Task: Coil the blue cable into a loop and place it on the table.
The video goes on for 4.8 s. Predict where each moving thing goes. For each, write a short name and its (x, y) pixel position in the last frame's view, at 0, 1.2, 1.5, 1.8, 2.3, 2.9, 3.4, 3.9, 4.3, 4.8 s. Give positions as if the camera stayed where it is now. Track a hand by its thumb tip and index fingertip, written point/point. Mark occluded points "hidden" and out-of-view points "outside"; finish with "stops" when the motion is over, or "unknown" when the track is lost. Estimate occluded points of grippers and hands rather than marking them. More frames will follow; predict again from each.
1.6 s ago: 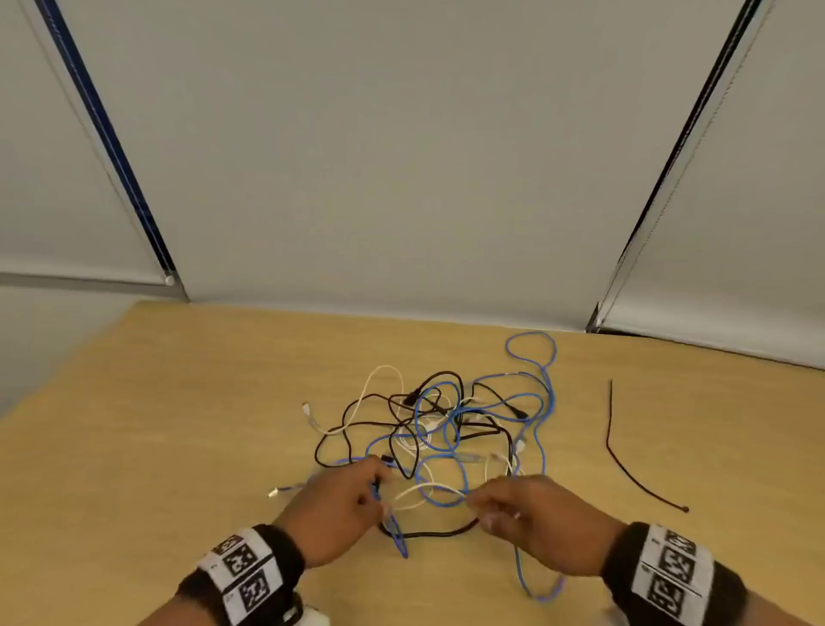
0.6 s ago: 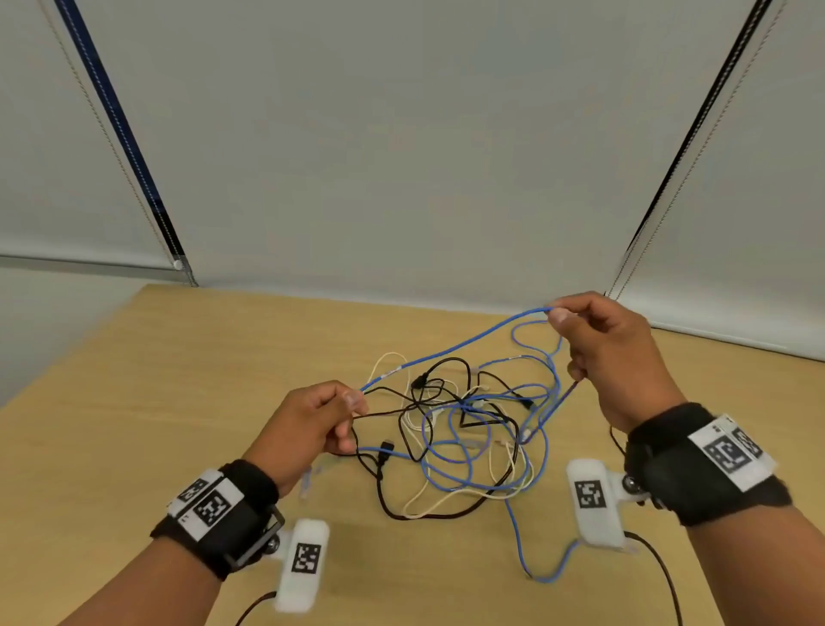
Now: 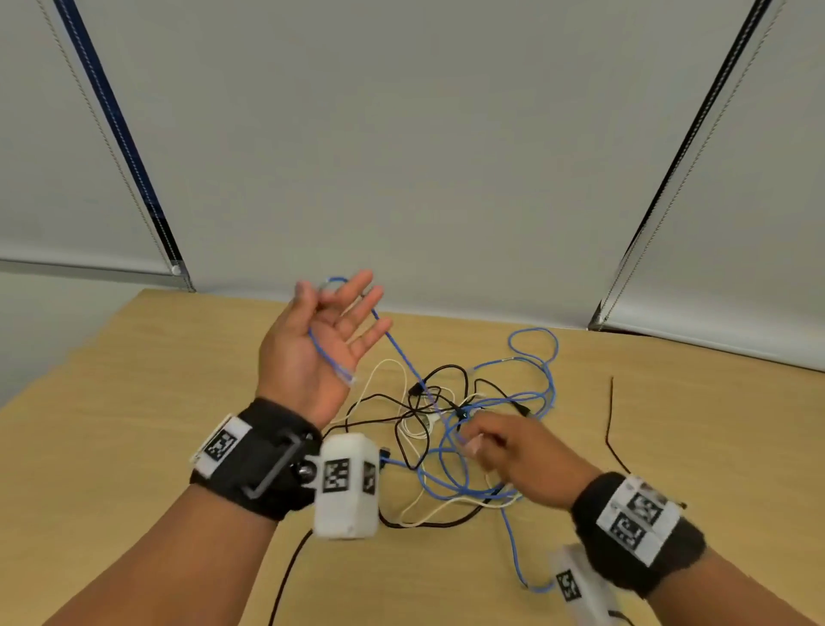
blue network cable: (419, 381) (431, 329) (441, 375) (491, 407) (427, 333) (462, 372) (474, 385) (372, 309) (430, 362) (456, 391)
left hand: (312, 281)/(336, 302) (370, 254)/(390, 289) (427, 317)/(432, 333) (421, 359)/(401, 390) (374, 318)/(368, 358) (453, 360)/(467, 395) (456, 347)/(442, 389) (333, 254)/(364, 283) (428, 332)/(445, 359) (440, 337)/(438, 382)
right hand: (469, 443)/(459, 446) (457, 407)/(451, 407) (472, 411)/(452, 417) (546, 324)/(531, 356) (575, 340)/(574, 352) (485, 368)/(491, 379) (482, 348)/(486, 364) (452, 405)/(451, 415) (444, 388)/(454, 409) (457, 343)/(454, 367)

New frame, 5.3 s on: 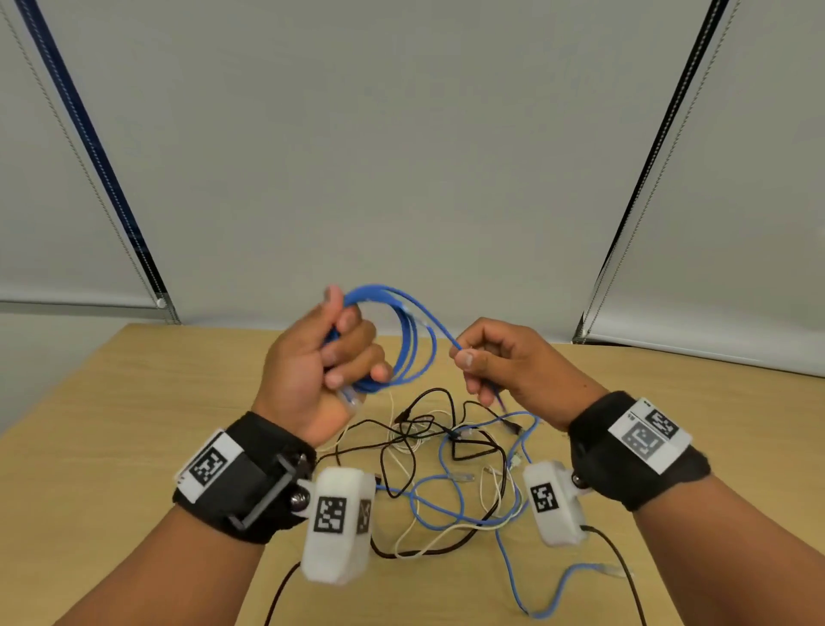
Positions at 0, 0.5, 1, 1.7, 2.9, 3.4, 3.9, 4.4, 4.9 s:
blue network cable: (387, 336) (353, 327) (437, 416) (437, 436) (410, 396) (400, 381) (415, 396) (415, 389) (409, 382)
left hand: (335, 285)/(342, 327) (342, 284)/(362, 297) (422, 359)/(436, 408) (427, 392)/(427, 415) (389, 366)/(395, 387) (376, 360)/(394, 379) (381, 377)/(400, 387) (378, 361)/(401, 373) (370, 363)/(393, 372)
right hand: (457, 357)/(457, 364) (405, 429)/(404, 441) (433, 373)/(426, 374) (461, 373)/(454, 379) (439, 391)/(445, 418) (420, 424)/(439, 433) (465, 376)/(461, 379) (443, 422)/(443, 427) (410, 429)/(401, 418)

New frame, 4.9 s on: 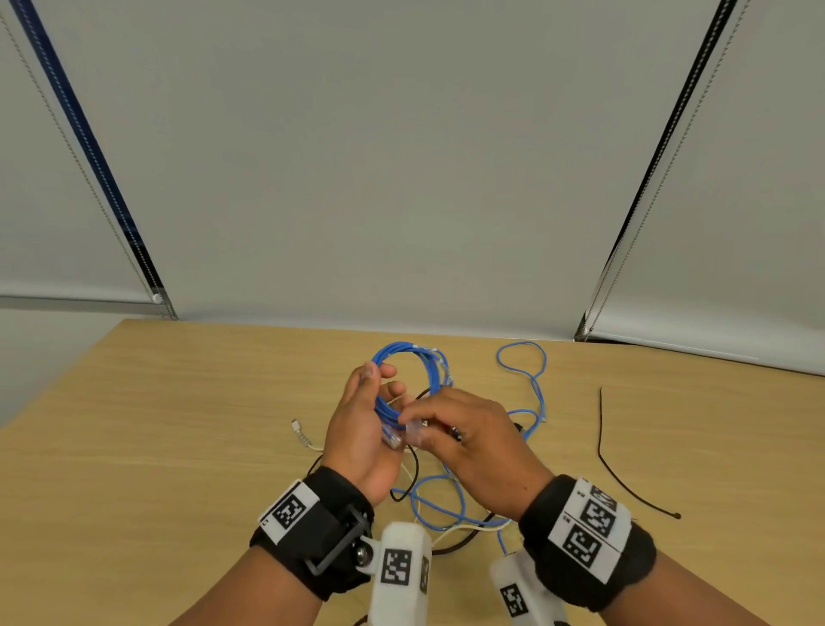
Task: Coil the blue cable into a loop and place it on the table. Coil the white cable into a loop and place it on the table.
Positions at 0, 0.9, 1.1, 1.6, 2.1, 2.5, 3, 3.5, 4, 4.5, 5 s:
blue network cable: (410, 383) (427, 433) (410, 430) (382, 425) (233, 458) (226, 479) stops
white cable: (449, 529) (449, 529) (449, 529) (449, 529) (449, 529) (243, 450) (278, 364) (410, 303) (476, 377) (466, 353) (451, 391)
left hand: (369, 363)/(394, 373) (418, 380)/(430, 400) (398, 382)/(406, 397) (362, 392)/(375, 404) (210, 453)/(219, 455) (205, 460)/(193, 449) (340, 368)/(350, 382) (296, 229)/(336, 228) (438, 364)/(459, 395) (413, 314)/(424, 350) (397, 330)/(400, 353)
right hand: (411, 431)/(401, 420) (456, 420)/(452, 420) (449, 424)/(445, 426) (417, 408)/(403, 414) (336, 429)/(324, 424) (356, 425)/(349, 424) (371, 359)/(387, 377) (443, 373)/(454, 392) (463, 342)/(463, 358) (464, 350)/(462, 364) (425, 417)/(419, 423)

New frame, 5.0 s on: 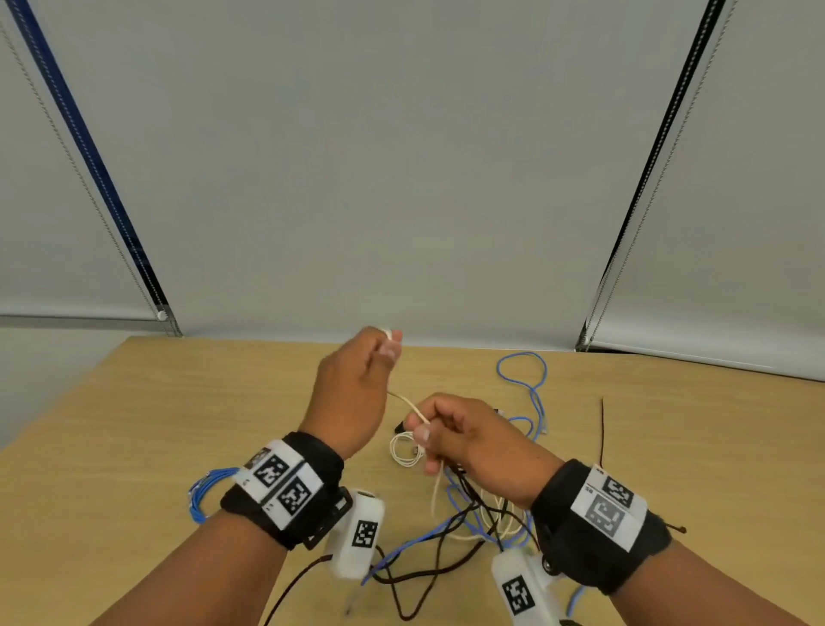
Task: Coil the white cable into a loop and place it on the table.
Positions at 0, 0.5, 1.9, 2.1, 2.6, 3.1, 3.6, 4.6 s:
white cable: (410, 405) (418, 398) (387, 367) (381, 330) (380, 374) (391, 393) (403, 416) (419, 468)
left hand: (389, 344)/(392, 367) (414, 369)/(409, 405) (362, 328)/(356, 355) (348, 314)/(337, 349) (370, 353)/(359, 391) (371, 341)/(380, 378) (394, 377)/(393, 406) (424, 438)/(427, 464)
right hand: (417, 430)/(412, 437) (422, 383)/(404, 390) (446, 492)/(442, 494) (444, 489)/(430, 456) (474, 392)/(489, 359) (423, 410)/(421, 422) (408, 421)/(415, 434) (429, 417)/(427, 427)

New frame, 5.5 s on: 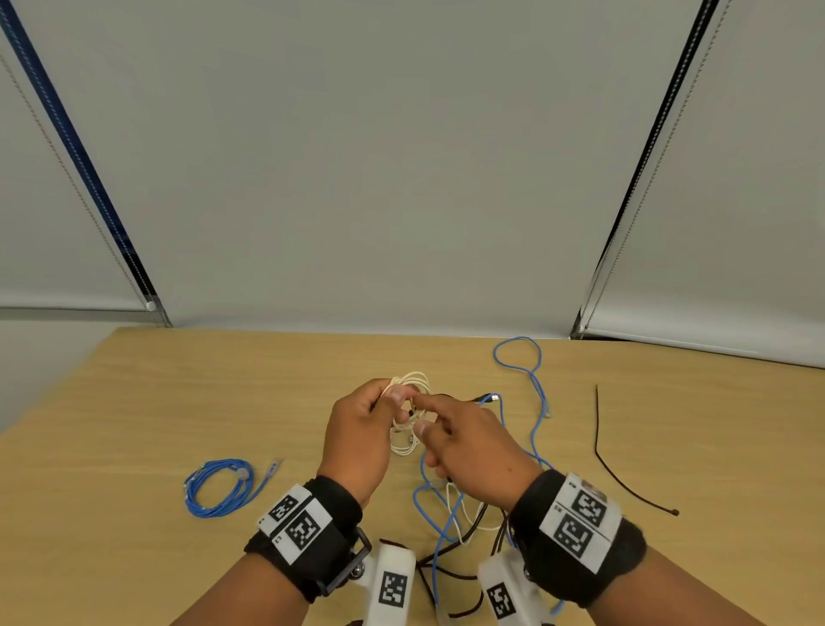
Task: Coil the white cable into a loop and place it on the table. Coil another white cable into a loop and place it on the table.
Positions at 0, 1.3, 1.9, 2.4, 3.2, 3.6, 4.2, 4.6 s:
white cable: (410, 394) (408, 412) (403, 418) (376, 448) (248, 473) (246, 460) stops
white USB cable: (405, 440) (405, 440) (405, 440) (405, 440) (406, 439) (379, 385) (435, 366) (377, 424)
left hand: (393, 388)/(418, 390) (390, 393)/(413, 396) (385, 393)/(404, 402) (369, 430)/(373, 441) (258, 441)/(250, 422) (377, 430)/(367, 382) (318, 358)/(332, 357) (373, 365)/(375, 385)
right hand: (418, 420)/(403, 397) (444, 396)/(438, 397) (417, 406)/(427, 408) (394, 431)/(407, 433) (404, 463)/(404, 457) (383, 396)/(392, 400) (495, 348)/(494, 361) (428, 370)/(424, 345)

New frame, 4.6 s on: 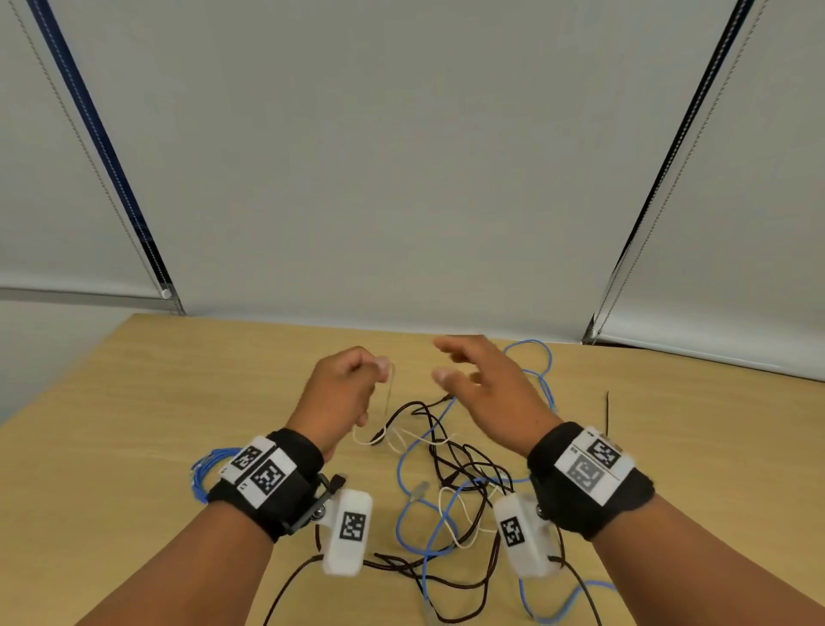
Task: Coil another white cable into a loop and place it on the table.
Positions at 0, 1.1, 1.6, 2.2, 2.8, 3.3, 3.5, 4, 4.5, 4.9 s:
white USB cable: (384, 419) (422, 374) (397, 381) (425, 397) (403, 388) (392, 404) (426, 393) (411, 376) (390, 366) (419, 397)
left hand: (382, 361)/(383, 381) (404, 359)/(420, 398) (379, 348)/(376, 391) (406, 382)/(421, 413) (385, 349)/(384, 390) (386, 346)/(402, 358) (413, 381)/(425, 412) (392, 345)/(400, 378) (373, 334)/(385, 363) (402, 386)/(411, 419)
right hand: (437, 368)/(434, 343) (423, 365)/(431, 364) (432, 375)/(446, 392) (424, 397)/(424, 407) (427, 376)/(425, 380) (410, 439)/(386, 423) (433, 386)/(432, 396) (440, 372)/(433, 381) (429, 389)/(410, 398) (418, 391)/(414, 411)

